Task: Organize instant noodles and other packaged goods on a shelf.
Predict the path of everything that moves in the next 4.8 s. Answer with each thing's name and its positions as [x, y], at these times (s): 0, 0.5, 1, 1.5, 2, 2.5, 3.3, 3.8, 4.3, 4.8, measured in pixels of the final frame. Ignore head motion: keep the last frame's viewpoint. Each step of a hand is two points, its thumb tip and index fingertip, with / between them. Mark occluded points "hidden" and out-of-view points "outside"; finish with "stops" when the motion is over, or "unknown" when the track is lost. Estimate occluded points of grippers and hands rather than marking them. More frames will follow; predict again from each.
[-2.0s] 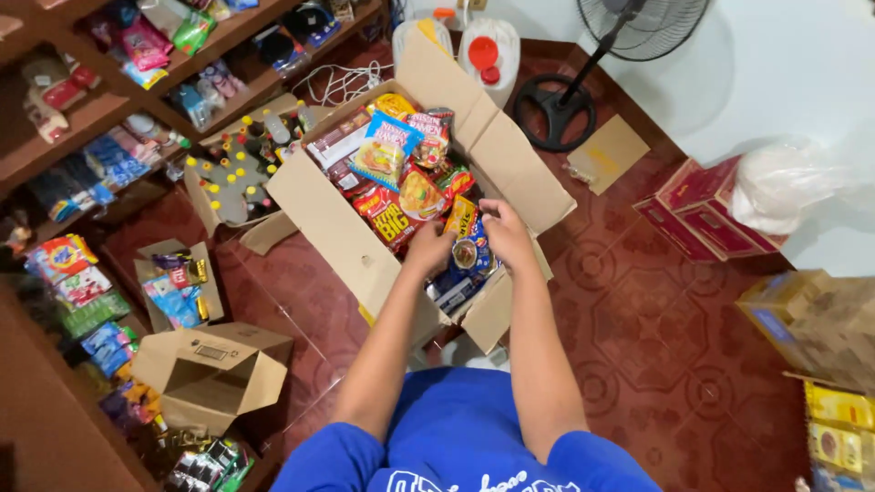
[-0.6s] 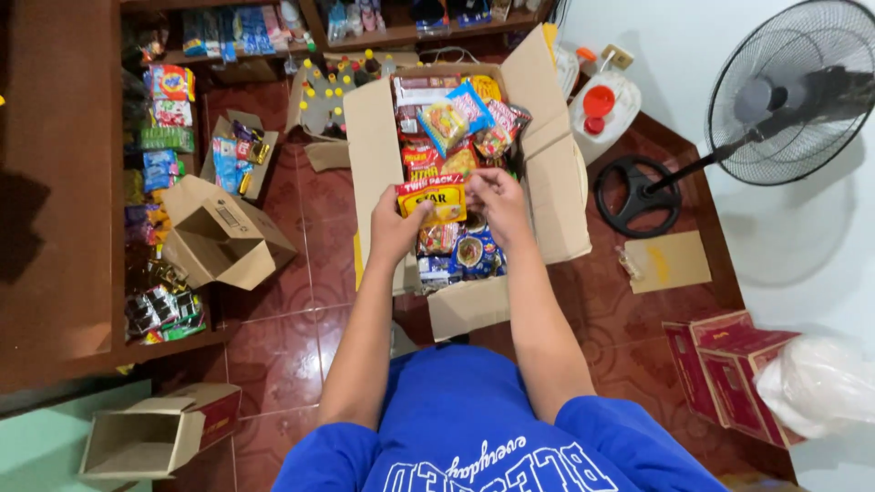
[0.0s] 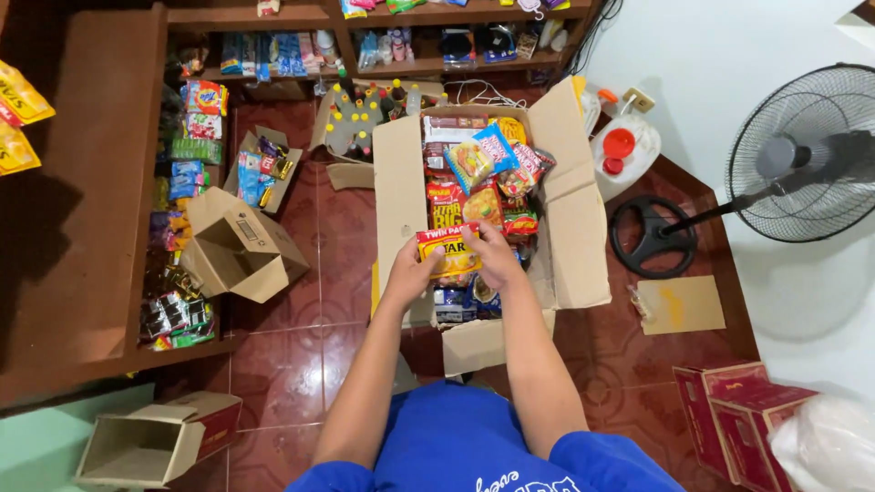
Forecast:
yellow Star twin pack sachet: [450, 251] [395, 232] [256, 220] [158, 207] [103, 128] [50, 75] [11, 75] outside [9, 62] outside
left hand: [442, 247]/[443, 240] [371, 225]/[386, 222] [224, 221]/[240, 210] [133, 206]/[136, 204] [72, 118]/[80, 122] [17, 69]/[24, 76] outside outside outside outside
right hand: [466, 229]/[462, 226] [413, 206]/[401, 206] [266, 184]/[259, 193] [143, 194]/[144, 189] [76, 105]/[83, 112] [24, 60]/[29, 63] outside outside outside outside

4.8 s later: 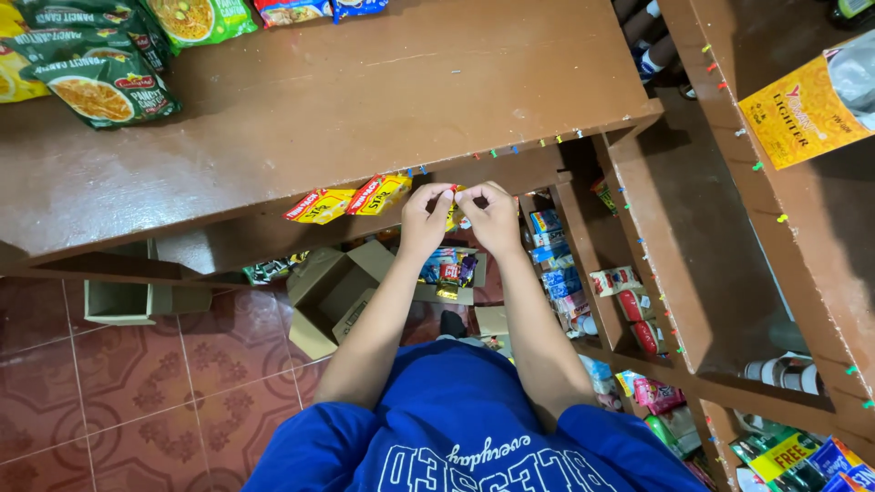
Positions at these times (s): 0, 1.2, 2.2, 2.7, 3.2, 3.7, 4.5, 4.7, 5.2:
yellow Star twin pack sachet: [454, 209] [453, 200] [453, 190] [451, 179] [440, 187] [436, 184] [426, 186] [442, 177] [442, 177]
left hand: [449, 194]/[450, 188] [446, 192]/[447, 189] [445, 191]/[438, 174] [434, 190]/[431, 185] [430, 188]/[427, 185] [424, 184]/[419, 180] [421, 199]/[402, 193] [415, 199]/[402, 212] [406, 206]/[399, 222]
right hand: [459, 196]/[464, 198] [457, 192]/[455, 199] [454, 185]/[450, 189] [453, 171]/[448, 175] [450, 168]/[445, 173] [450, 166]/[446, 170] [463, 168]/[450, 182] [454, 181]/[443, 197] [435, 190]/[428, 204]

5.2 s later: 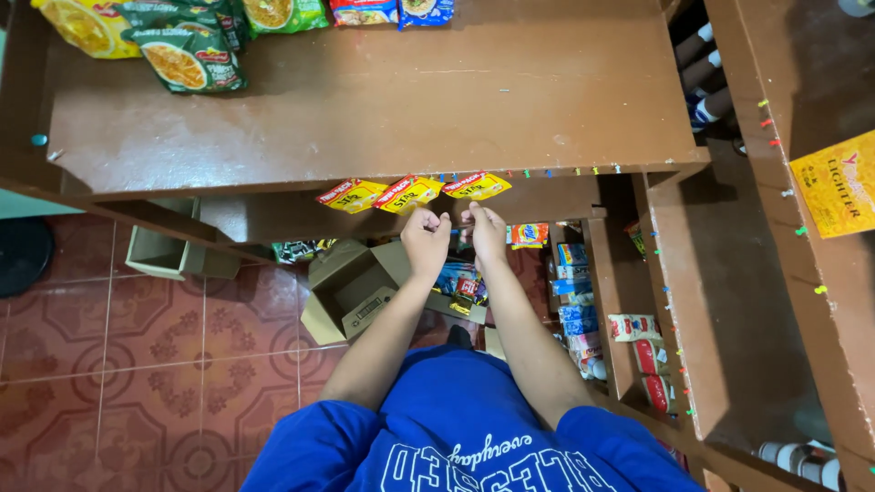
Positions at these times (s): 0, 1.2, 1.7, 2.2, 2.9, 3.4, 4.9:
left hand: [445, 213]/[436, 227] [443, 236]/[445, 233] [421, 242]/[424, 240] [421, 259]/[425, 261] [466, 375]/[466, 376] [392, 454]/[394, 455] outside
right hand: [474, 203]/[465, 214] [462, 209]/[454, 221] [443, 215]/[434, 224] [454, 264]/[443, 271] [502, 411]/[489, 403] outside outside

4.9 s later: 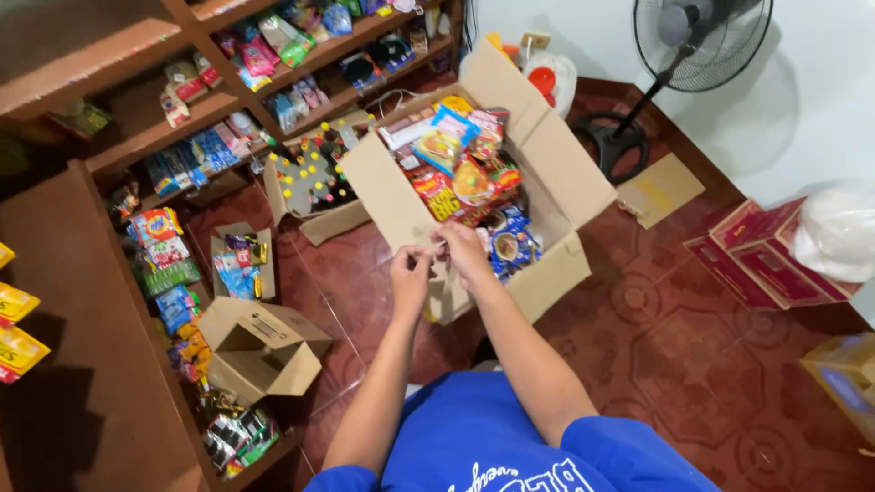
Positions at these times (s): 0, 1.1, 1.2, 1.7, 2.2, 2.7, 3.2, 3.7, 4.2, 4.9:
blue instant noodle packets: [513, 246] [511, 248] [508, 250] [494, 254] [464, 220] [475, 218] [469, 223] [477, 221] [474, 223] [476, 210]
left hand: [428, 251]/[428, 254] [502, 251]/[489, 234] [499, 258]/[486, 234] [488, 273]/[481, 255] [438, 210]/[439, 212] [445, 206]/[448, 210] [448, 211]/[440, 222] [448, 215]/[451, 219] [440, 220]/[443, 222] [450, 222]/[449, 226]
right hand: [441, 227]/[436, 233] [534, 198]/[526, 198] [522, 201]/[517, 202] [487, 212]/[490, 203] [488, 213]/[485, 209] [501, 210]/[487, 199] [486, 208]/[472, 200] [476, 216]/[474, 197] [478, 208]/[477, 198] [473, 215]/[474, 196]

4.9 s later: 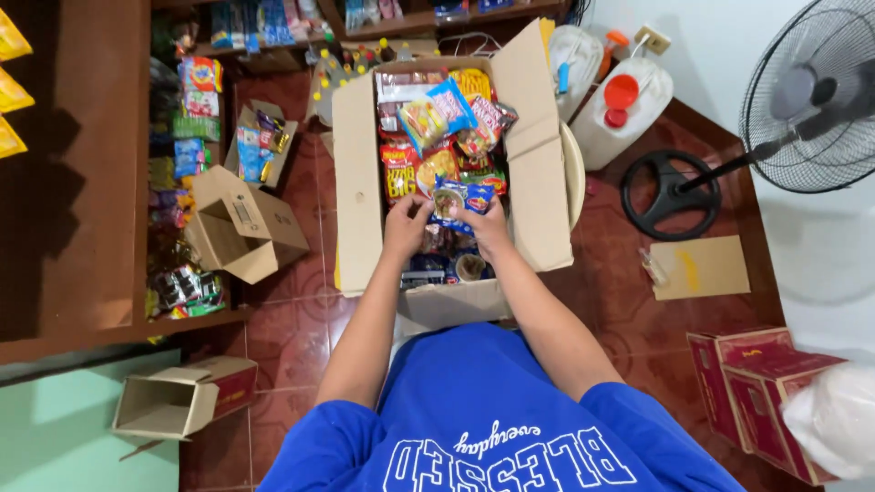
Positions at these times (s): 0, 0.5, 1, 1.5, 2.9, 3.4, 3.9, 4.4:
blue instant noodle packets: [461, 205] [454, 209] [456, 210] [464, 217] [467, 218] [422, 239] [260, 303] [95, 384]
left hand: [430, 204]/[429, 207] [425, 197]/[430, 189] [422, 201]/[418, 201] [450, 201]/[448, 185] [474, 218]/[458, 199] [421, 245]/[404, 226] [255, 309]/[228, 296] [82, 399]/[41, 383]
right hand: [453, 209]/[466, 190] [449, 215]/[461, 194] [456, 214]/[468, 189] [488, 194]/[488, 183] [494, 200]/[482, 199] [443, 210]/[443, 209] [268, 248]/[269, 258] [97, 346]/[86, 339]

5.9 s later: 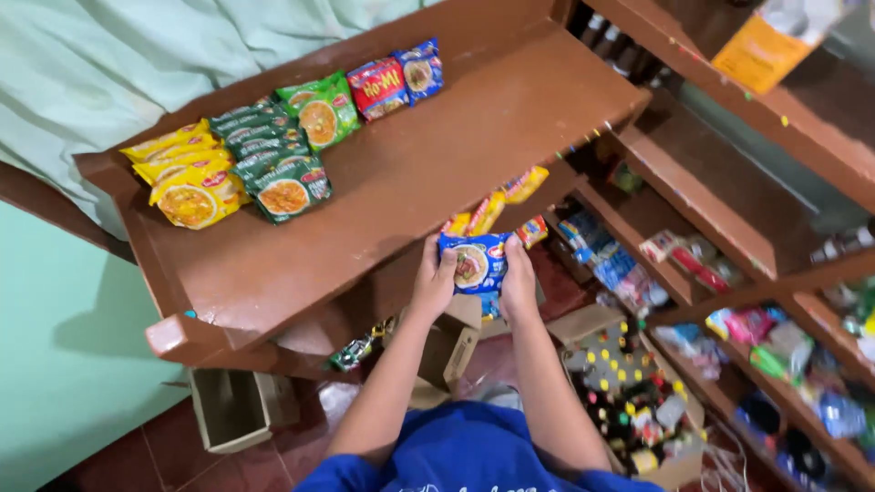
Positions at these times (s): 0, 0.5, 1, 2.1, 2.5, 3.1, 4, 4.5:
blue instant noodle packets: [476, 262] [450, 173] [428, 82] [421, 83] stops
left hand: [450, 251]/[451, 240] [455, 176]/[427, 160] [424, 106]/[400, 80] [410, 90]/[393, 81] [408, 87]/[397, 80] [397, 89]/[393, 105] [406, 90]/[400, 107] [404, 87]/[396, 100]
right hand: [513, 245]/[495, 240] [480, 143]/[463, 149] [433, 96]/[431, 66] [430, 93]/[428, 68] [427, 92]/[428, 72] [427, 94]/[430, 71] [429, 80]/[429, 75] [429, 86]/[446, 84]

